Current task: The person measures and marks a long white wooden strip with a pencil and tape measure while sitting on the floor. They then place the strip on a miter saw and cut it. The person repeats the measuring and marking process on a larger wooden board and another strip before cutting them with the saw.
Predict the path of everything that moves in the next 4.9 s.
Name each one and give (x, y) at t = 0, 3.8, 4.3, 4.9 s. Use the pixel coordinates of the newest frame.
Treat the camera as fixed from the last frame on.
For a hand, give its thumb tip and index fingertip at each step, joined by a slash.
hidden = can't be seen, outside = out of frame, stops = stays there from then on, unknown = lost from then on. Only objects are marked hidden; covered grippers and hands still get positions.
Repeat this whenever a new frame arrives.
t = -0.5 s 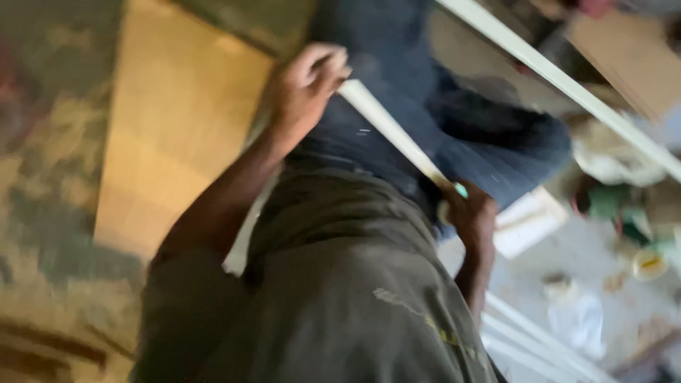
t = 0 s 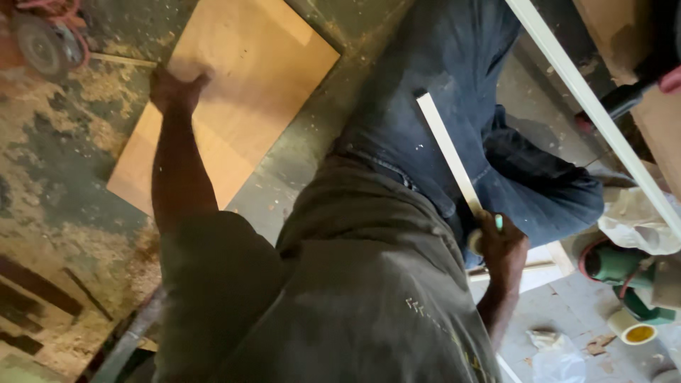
plywood board: (229, 106) (427, 56) (421, 47) (421, 65)
round blue and white tape measure: (476, 242) (527, 251) (526, 250) (491, 232)
green pencil: (499, 222) (565, 258) (563, 257) (518, 229)
right hand: (483, 212)/(484, 216) (568, 243)/(558, 235) (565, 241)/(570, 233) (515, 210)/(506, 212)

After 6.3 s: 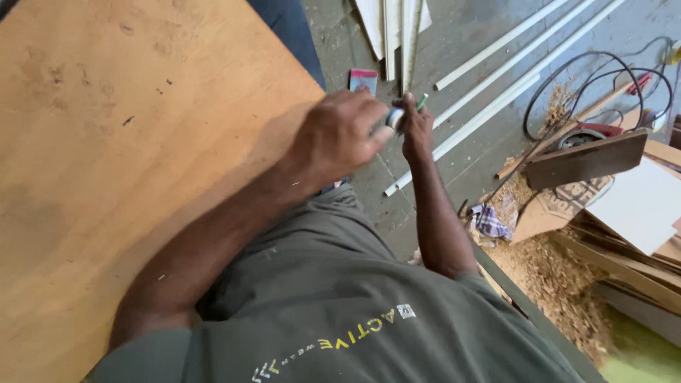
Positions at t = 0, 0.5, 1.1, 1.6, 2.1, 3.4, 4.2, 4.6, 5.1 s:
round blue and white tape measure: (395, 119) (382, 70) (411, 78) (328, 153) (307, 161) (304, 161) (299, 172) (396, 50) (402, 43)
green pencil: (421, 102) (400, 43) (439, 51) (339, 115) (319, 121) (293, 116) (286, 143) (414, 14) (422, 14)
short white strip: (390, 32) (361, 3) outside hidden outside (130, 110) (152, 78) outside (250, 16)
left hand: (387, 132)/(379, 115) (365, 127)/(358, 113) (342, 80)/(340, 72) (208, 45)/(270, 24) (5, 94)/(91, 46) outside (132, 79)/(176, 67) (179, 65)/(202, 65) (261, 106)/(258, 105)
right hand: (407, 94)/(397, 102) (384, 51)/(379, 48) (412, 47)/(408, 51) (309, 123)/(304, 129) (286, 124)/(286, 138) (268, 135)/(278, 149) (266, 153)/(263, 149) (400, 14)/(399, 23) (407, 5)/(403, 15)

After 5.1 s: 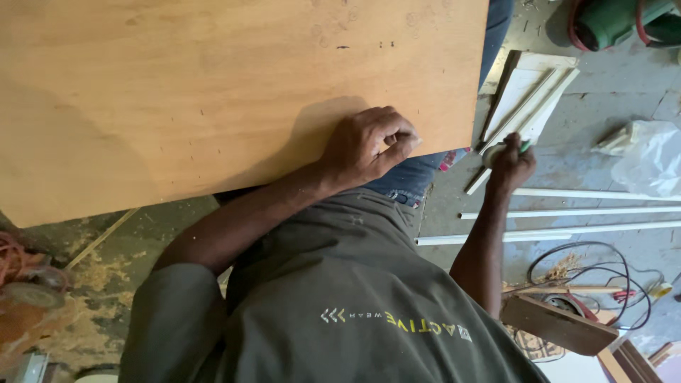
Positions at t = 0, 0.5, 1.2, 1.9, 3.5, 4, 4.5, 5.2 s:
round blue and white tape measure: (494, 155) (469, 120) (460, 139) (453, 148) (477, 119) (484, 140) (492, 130) (447, 115)
green pencil: (524, 147) (517, 105) (501, 135) (496, 142) (514, 90) (534, 121) (548, 115) (484, 93)
long white strip: hidden hidden hidden hidden outside hidden hidden (353, 46)
left hand: (412, 142)/(408, 139) (416, 147)/(406, 141) (417, 153)/(409, 145) (358, 68)/(354, 69) unknown
right hand: (517, 133)/(508, 137) (511, 84)/(486, 94) (496, 112)/(474, 118) (488, 118)/(469, 126) (481, 81)/(471, 84) (510, 103)/(494, 108) (525, 94)/(508, 99) (448, 82)/(442, 86)

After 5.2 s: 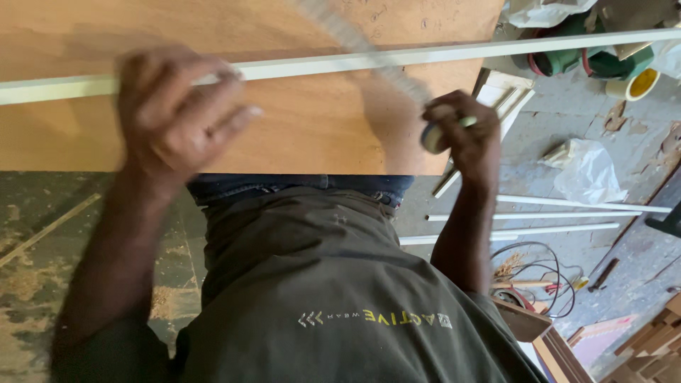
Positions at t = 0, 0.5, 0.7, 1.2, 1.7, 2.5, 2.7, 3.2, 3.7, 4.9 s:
round blue and white tape measure: (434, 137) (374, 160) (370, 157) (371, 148) (349, 144) (326, 127) (343, 113) (358, 112) (422, 117) (422, 115)
green pencil: (467, 121) (379, 148) (370, 146) (364, 142) (361, 129) (339, 108) (342, 102) (353, 94) (429, 86) (426, 81)
long white strip: (340, 63) (331, 64) (331, 64) (331, 64) (331, 64) (331, 64) (331, 64) (342, 73) (334, 73) (350, 79)
left hand: (254, 106)/(228, 76) (211, 132)/(225, 126) (216, 134)/(228, 123) (230, 130)/(242, 122) (202, 124)/(209, 131) (157, 111)/(172, 120) (169, 123)/(164, 126) (269, 83)/(269, 68) (164, 87)/(159, 81) (290, 86)/(293, 74)
right hand: (437, 108)/(431, 111) (357, 144)/(361, 134) (363, 141)/(354, 128) (349, 133)/(350, 121) (345, 120)/(341, 115) (322, 101)/(319, 95) (337, 103)/(327, 88) (339, 94)/(342, 82) (401, 90)/(412, 81) (408, 87)/(419, 81)

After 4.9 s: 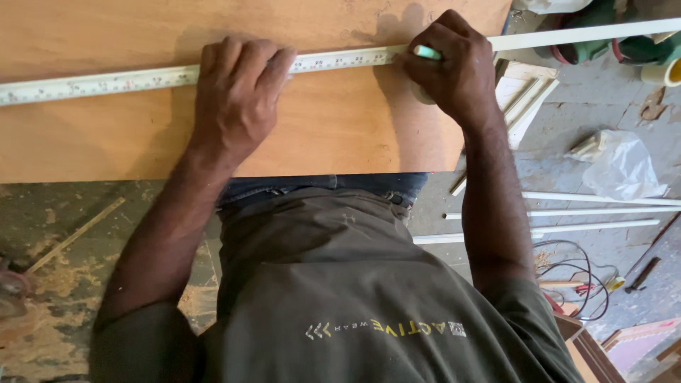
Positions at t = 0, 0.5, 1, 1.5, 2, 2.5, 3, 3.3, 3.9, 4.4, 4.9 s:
round blue and white tape measure: (424, 90) (424, 91) (420, 88) (422, 88) (424, 51) (432, 55) (438, 55) (440, 51) stops
green pencil: (428, 52) (431, 54) (426, 48) (429, 44) (490, 61) (365, 85) (362, 88) (355, 85) stops
long white strip: (346, 55) (288, 57) stops
left hand: (280, 65)/(282, 51) (226, 71)/(223, 59) (384, 110)/(389, 67) (397, 120)/(387, 64) (403, 124)/(387, 55) (390, 115)/(396, 78) (392, 117)/(392, 84) (390, 120)/(393, 87) (391, 118)/(392, 90) (395, 118)/(393, 94) (395, 119)/(392, 97)
right hand: (409, 60)/(420, 53) (411, 63)/(421, 57) (412, 60)/(419, 53) (416, 60)/(428, 49) (491, 38)/(458, 37) (350, 82)/(342, 63) (345, 85)/(343, 72) (344, 84)/(336, 68) stops

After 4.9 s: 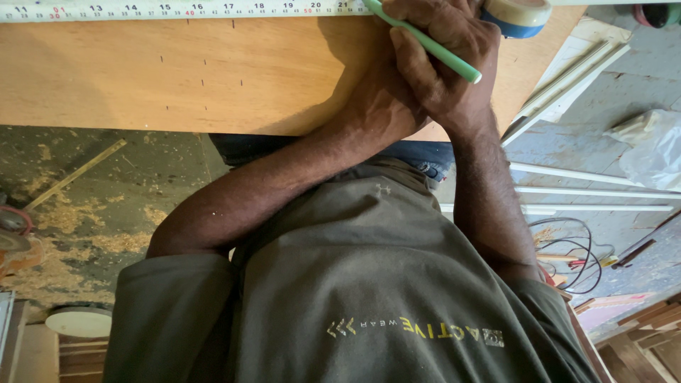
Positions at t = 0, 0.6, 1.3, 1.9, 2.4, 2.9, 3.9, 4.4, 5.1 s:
green pencil: (421, 39) (423, 41) (424, 40) (430, 50) (420, 61) (426, 57) (365, 163) (423, 52) (417, 48)
left hand: (439, 89)/(441, 62) (440, 89)/(443, 63) (442, 91)/(445, 61) (441, 90)/(451, 57) (437, 81)/(446, 53) (440, 85)/(447, 46) (470, 109)/(473, 14) (451, 98)/(458, 32) (448, 92)/(457, 42)
right hand: (407, 35)/(400, 14) (406, 33)/(401, 10) (409, 33)/(404, 14) (413, 42)/(404, 19) (402, 51)/(394, 32) (408, 48)/(402, 28) (342, 147)/(336, 139) (407, 46)/(410, 20) (403, 40)/(405, 17)

